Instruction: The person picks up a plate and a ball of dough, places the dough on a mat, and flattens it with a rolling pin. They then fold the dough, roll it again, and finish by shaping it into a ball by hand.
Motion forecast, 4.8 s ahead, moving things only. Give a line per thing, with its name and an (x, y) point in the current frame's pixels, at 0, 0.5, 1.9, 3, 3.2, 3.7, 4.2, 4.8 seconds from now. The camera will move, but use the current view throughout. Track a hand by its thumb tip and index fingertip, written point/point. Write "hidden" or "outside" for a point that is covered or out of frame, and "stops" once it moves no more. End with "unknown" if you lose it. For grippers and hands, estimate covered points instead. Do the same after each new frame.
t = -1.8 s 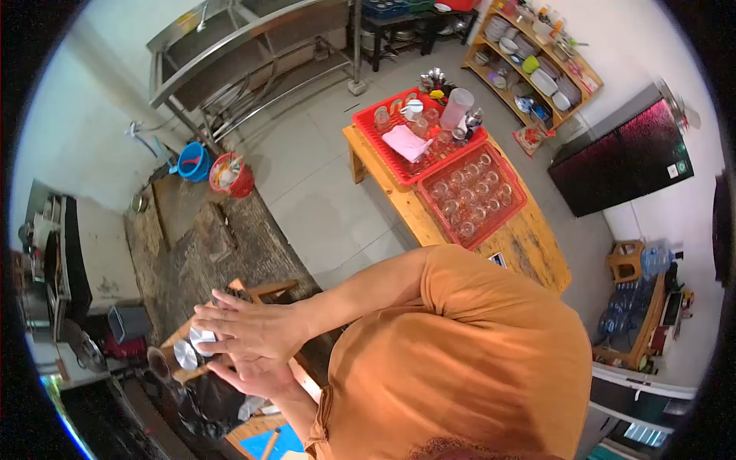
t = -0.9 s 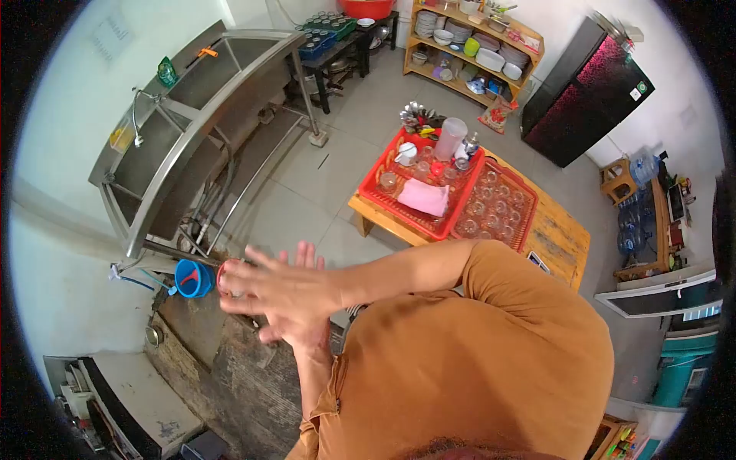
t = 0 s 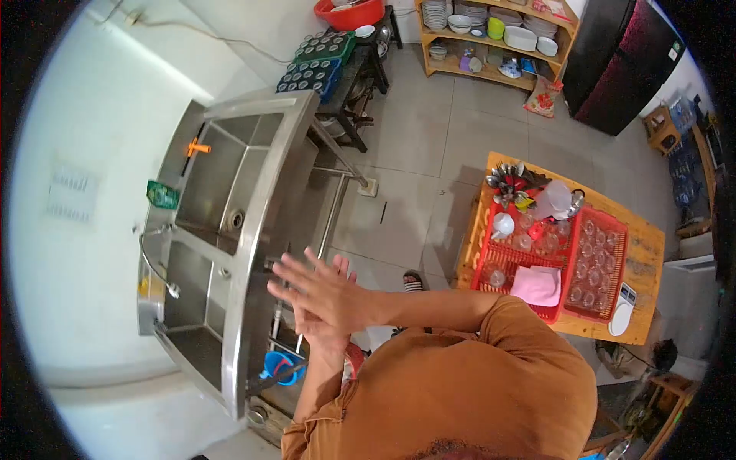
white oblong plate: (520, 38) (520, 38) (520, 38) (525, 39) (531, 40) (531, 31) (507, 81) (457, 315)
small piece of dough: hidden hidden (435, 1) (454, 5) (456, 4) (471, 17) (464, 53) (440, 237)
left hand: (290, 295)/(287, 263) (336, 131)/(362, 118) outside (444, 0)/(454, 4) outside/(459, 3) (482, 12)/(484, 16) (492, 52)/(478, 65) (455, 264)/(448, 267)
right hand: (301, 332)/(275, 286) (328, 156)/(332, 115) (511, 42)/(511, 48) (525, 40)/(524, 46) (529, 43)/(527, 48) (525, 33)/(518, 40) (486, 83)/(483, 89) (426, 307)/(426, 295)

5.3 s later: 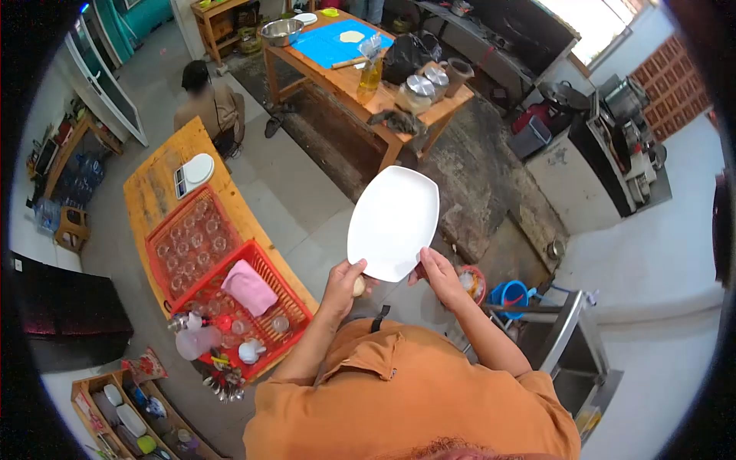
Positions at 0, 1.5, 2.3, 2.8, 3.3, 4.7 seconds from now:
white oblong plate: (393, 223) (306, 26) (336, 18) stops
small piece of dough: (358, 285) (262, 54) (273, 31) (299, 24) hidden hidden
left hand: (363, 261)/(372, 263) (265, 42)/(273, 48) (272, 27)/(279, 32) (305, 21)/(309, 26) (343, 21)/(341, 24) (351, 27)/(351, 27)
right hand: (419, 251)/(408, 260) (315, 33)/(314, 38) (337, 22)/(335, 26) (363, 31)/(366, 32) (361, 34)/(366, 35) (358, 30)/(360, 30)

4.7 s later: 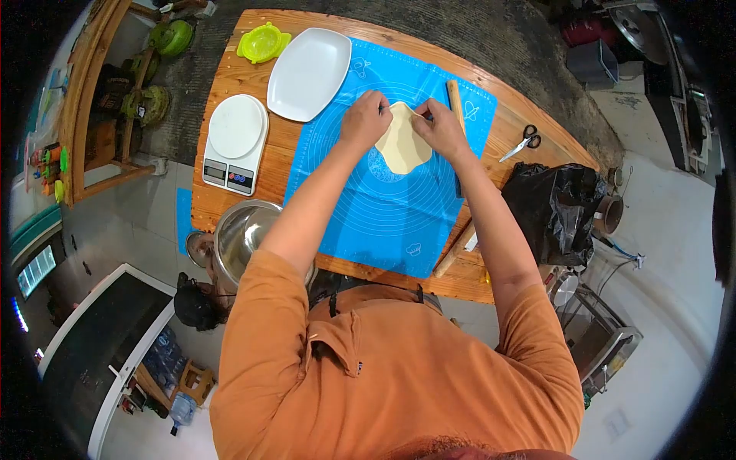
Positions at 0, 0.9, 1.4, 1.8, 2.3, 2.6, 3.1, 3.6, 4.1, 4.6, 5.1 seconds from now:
flat round dough sheet: (403, 139) (402, 142) (400, 149) (404, 150) (410, 168) (414, 182) (385, 177) (306, 89) (320, 75) (320, 75) (311, 71)
left hand: (386, 108)/(382, 105) (389, 113)/(388, 109) (384, 128)/(385, 126) (388, 161)/(392, 157) (401, 192)/(405, 186) (402, 200)/(402, 197) (358, 173)/(357, 162) (272, 82)/(272, 76) (289, 54)/(287, 44) (298, 74)/(287, 71) (297, 107)/(289, 99)
right hand: (414, 121)/(418, 114) (405, 118)/(405, 109) (410, 132)/(408, 124) (418, 158)/(414, 149) (434, 189)/(430, 181) (435, 198)/(432, 191) (403, 180)/(400, 171) (311, 84)/(309, 75) (336, 46)/(339, 41) (333, 56)/(337, 48) (311, 105)/(309, 97)

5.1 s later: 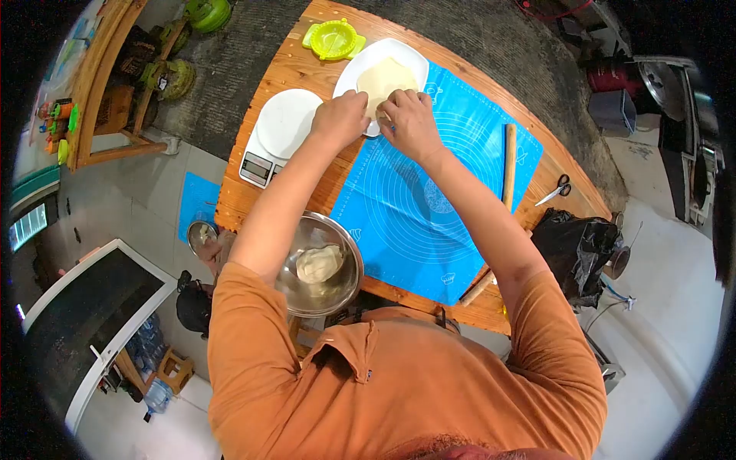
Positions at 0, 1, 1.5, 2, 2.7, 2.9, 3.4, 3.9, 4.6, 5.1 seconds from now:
small piece of dough: hidden hidden (407, 218) (440, 226) (444, 229) (441, 227) (437, 223) (444, 192) (457, 186) (447, 190)
thin light wooden rolling pin: (509, 172) (509, 172) (509, 172) (509, 172) (509, 172) (509, 172) (509, 172) (509, 172) (508, 169) (453, 210)
left hand: (367, 119)/(359, 109) (370, 126)/(370, 118) (409, 207)/(422, 213) (460, 277)/(461, 262) (461, 273)/(457, 262) (457, 270)/(454, 258) (455, 267)/(451, 254) (455, 237)/(448, 217) (458, 238)/(477, 221) (445, 239)/(448, 218)
right hand: (384, 122)/(384, 113) (394, 137)/(393, 117) (415, 259)/(425, 232) (466, 290)/(475, 264) (464, 298)/(478, 273) (462, 288)/(470, 266) (457, 273)/(461, 255) (463, 233)/(469, 216) (505, 203)/(515, 196) (475, 247)/(483, 238)

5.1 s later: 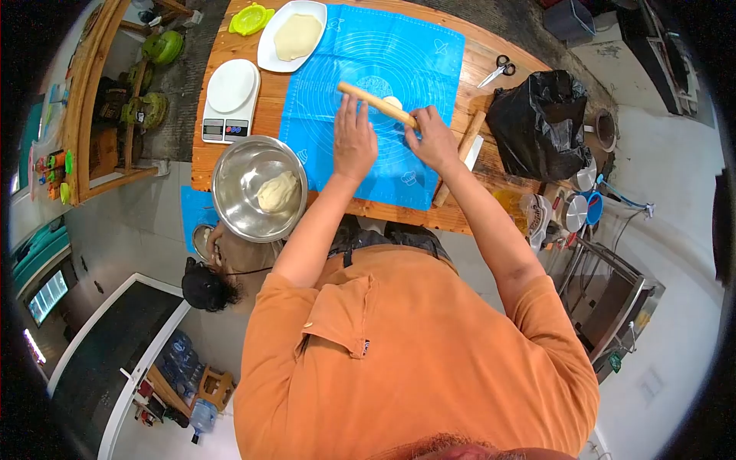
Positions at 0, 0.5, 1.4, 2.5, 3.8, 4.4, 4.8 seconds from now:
thin light wooden rolling pin: (383, 106) (391, 117) (391, 97) (392, 111) (388, 133) (393, 110) (392, 104)
left hand: (373, 124)/(366, 102) (382, 103)/(371, 82) (382, 67)/(369, 47) (395, 92)/(369, 66) (374, 83)/(362, 72) (377, 89)/(360, 68) (376, 76)/(357, 56)
right hand: (408, 125)/(415, 115) (403, 119)/(408, 101) (402, 78)/(415, 59) (402, 116)/(415, 86) (414, 140)/(409, 125) (411, 103)/(424, 82) (408, 89)/(423, 67)

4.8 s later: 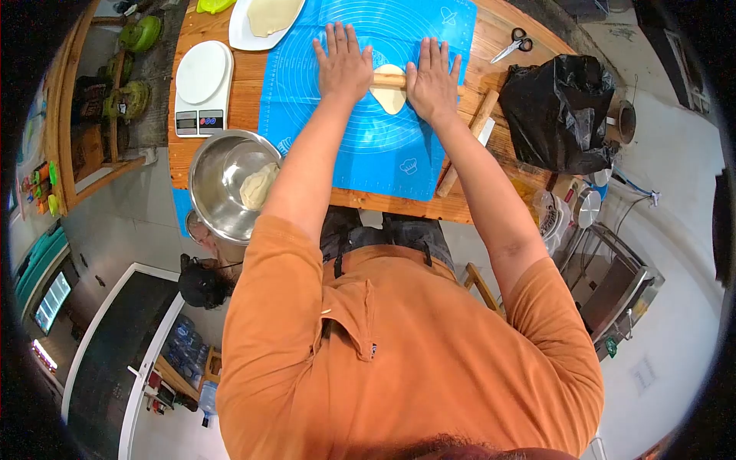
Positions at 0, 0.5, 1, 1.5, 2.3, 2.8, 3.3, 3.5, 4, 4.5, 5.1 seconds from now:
thin light wooden rolling pin: (390, 80) (391, 72) (392, 62) (394, 55) (393, 46) (393, 55) (392, 58) (393, 54) (394, 45) (398, 33) (391, 80)
right hand: (409, 64)/(427, 39) (409, 45)/(426, 20) (411, 24)/(426, 6) (417, 12)/outside (412, 13)/outside (405, 31)/(420, 10) (405, 34)/(424, 12) (406, 26)/(426, 6) (407, 10)/outside (411, 39)/(411, 29) (394, 112)/(406, 103)

